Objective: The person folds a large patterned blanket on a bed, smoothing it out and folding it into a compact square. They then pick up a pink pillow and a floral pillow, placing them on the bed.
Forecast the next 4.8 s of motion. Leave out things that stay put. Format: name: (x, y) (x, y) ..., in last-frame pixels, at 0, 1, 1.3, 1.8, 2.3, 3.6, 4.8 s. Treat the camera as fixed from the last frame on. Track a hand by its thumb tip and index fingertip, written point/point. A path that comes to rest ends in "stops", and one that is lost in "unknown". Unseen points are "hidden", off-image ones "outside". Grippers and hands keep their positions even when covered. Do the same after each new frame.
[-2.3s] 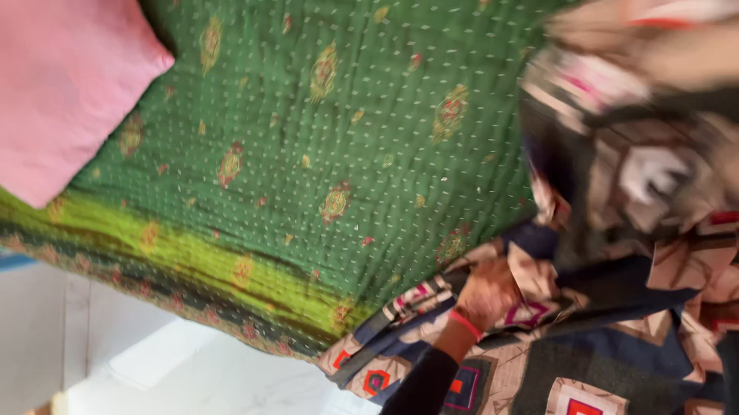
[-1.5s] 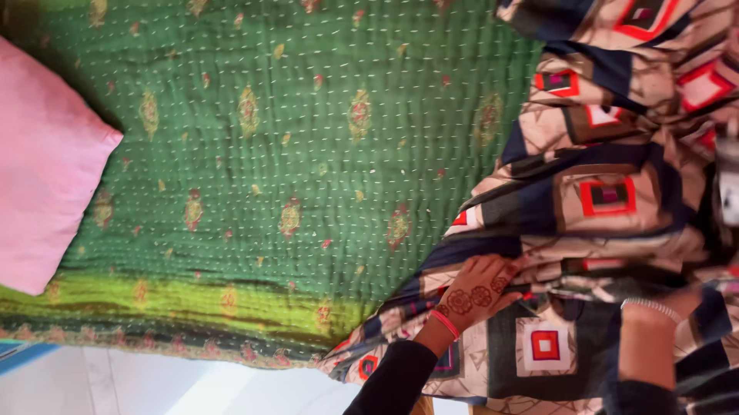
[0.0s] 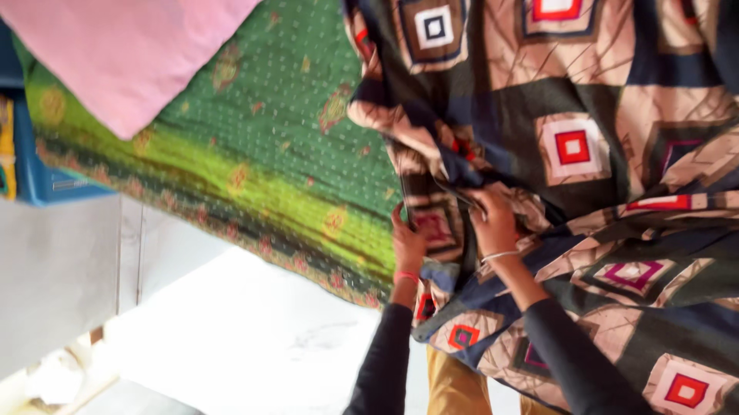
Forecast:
square-patterned blanket: (554, 196) (699, 259) (725, 272) outside (678, 243) (559, 205) (574, 222)
left hand: (411, 213)/(393, 206) (708, 379)/(726, 362) outside/(734, 316) outside (516, 147)/(535, 148) (388, 108)/(388, 92) (434, 241)/(417, 224)
right hand: (468, 208)/(467, 191) outside outside outside (708, 158)/(738, 146) (539, 151)/(553, 145) (737, 161)/outside

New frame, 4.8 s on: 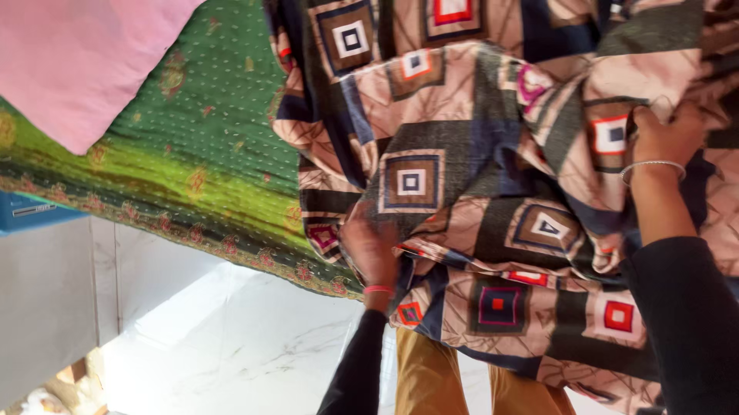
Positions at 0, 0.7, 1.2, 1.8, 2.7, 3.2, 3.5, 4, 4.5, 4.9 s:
square-patterned blanket: (508, 190) (543, 171) (508, 115) (607, 149) (684, 134) (602, 166) (664, 161) (723, 186) (663, 182) (569, 182)
left hand: (386, 229)/(368, 216) (315, 161)/(311, 141) (279, 135)/(271, 128) (535, 95)/(543, 60) (667, 192)/(661, 194) (655, 131)/(626, 124) outside outside (644, 257)/(681, 224) (600, 299)/(619, 274)
right hand: (638, 112)/(660, 101) (528, 116)/(520, 112) (285, 6)/outside (709, 154)/(707, 145) outside (679, 215)/(694, 202) outside outside (728, 301)/outside (730, 373)/outside

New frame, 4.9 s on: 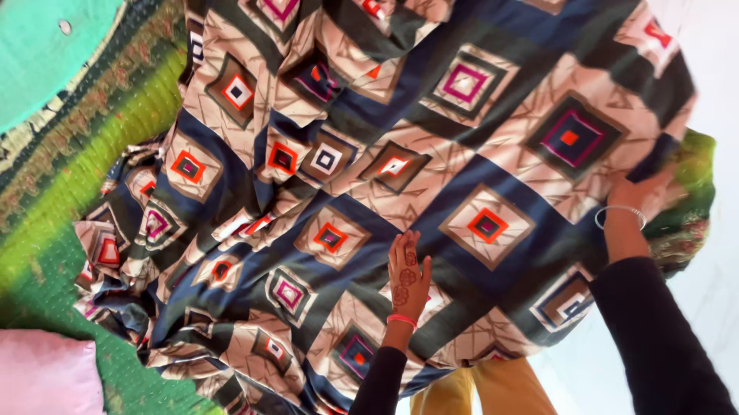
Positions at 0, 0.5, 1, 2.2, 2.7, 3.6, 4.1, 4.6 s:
square-patterned blanket: (387, 196) (420, 192) (505, 130) (563, 40) (453, 44) (476, 101) (415, 176) (419, 231)
left hand: (429, 259)/(417, 236) (593, 220)/(575, 182) (732, 186)/(713, 177) outside outside outside (399, 87)/(398, 92) (283, 176)/(291, 181)
right hand: (615, 174)/(676, 161) (684, 137)/(654, 136) outside outside outside unknown

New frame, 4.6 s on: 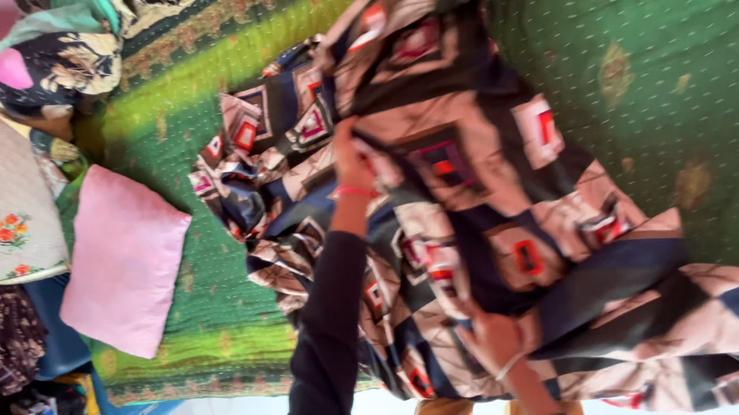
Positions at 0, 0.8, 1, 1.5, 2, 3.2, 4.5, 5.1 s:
square-patterned blanket: (450, 231) (415, 223) (391, 215) (335, 194) (352, 172) (355, 175) (362, 186) (362, 216)
left hand: (349, 121)/(355, 128) (287, 222)/(286, 216) (293, 229)/(291, 217) (279, 168)/(299, 163) (229, 171)/(232, 177) (355, 66)/(341, 69) (283, 204)/(271, 183) (275, 228)/(280, 232)
right hand: (461, 328)/(467, 298) (393, 353)/(397, 324) (358, 315)/(366, 290) (332, 240)/(326, 216) (296, 242)/(301, 216) (387, 109)/(421, 69) (341, 273)/(344, 247) (347, 285)/(355, 254)

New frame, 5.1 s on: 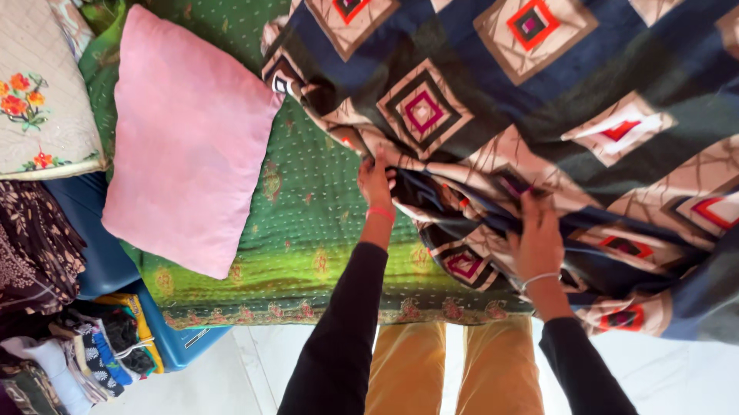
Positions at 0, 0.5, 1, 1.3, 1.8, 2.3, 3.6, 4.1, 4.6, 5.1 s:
square-patterned blanket: (531, 138) (515, 149) (507, 139) (485, 119) (448, 86) (413, 49) (567, 115) (579, 135) (571, 135) (569, 135)
left hand: (380, 149)/(375, 154) (355, 166)/(359, 172) (349, 137)/(339, 139) (338, 94)/(307, 94) (256, 73)/(264, 68) (329, 61)/(302, 45) (521, 172)/(521, 134) (509, 219)/(509, 186) (439, 199)/(395, 224) (449, 207)/(456, 199)
right hand: (508, 230)/(529, 191) (485, 264)/(487, 258) (443, 231)/(447, 212) (396, 146)/(395, 116) (362, 104)/(360, 71) (381, 52)/(382, 29) (675, 148)/(702, 112) outside (723, 92)/outside outside

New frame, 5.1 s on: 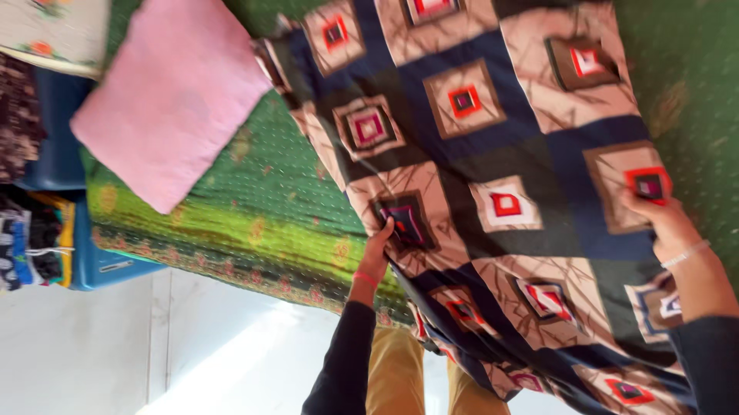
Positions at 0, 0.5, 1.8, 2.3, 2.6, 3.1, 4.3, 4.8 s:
square-patterned blanket: (491, 196) (544, 209) outside (509, 152) (508, 152) (506, 146) (511, 131) (507, 140)
left hand: (391, 219)/(398, 218) (285, 116)/(277, 80) outside (360, 243)/(365, 218) (371, 257)/(364, 252) (386, 177)/(360, 157) (495, 77)/(498, 36) (442, 83)/(445, 73)
right hand: (630, 197)/(630, 191) outside outside (665, 274)/(683, 277) (637, 284)/(643, 280) (569, 196)/(603, 166) (517, 74)/(525, 55) (577, 97)/(585, 81)

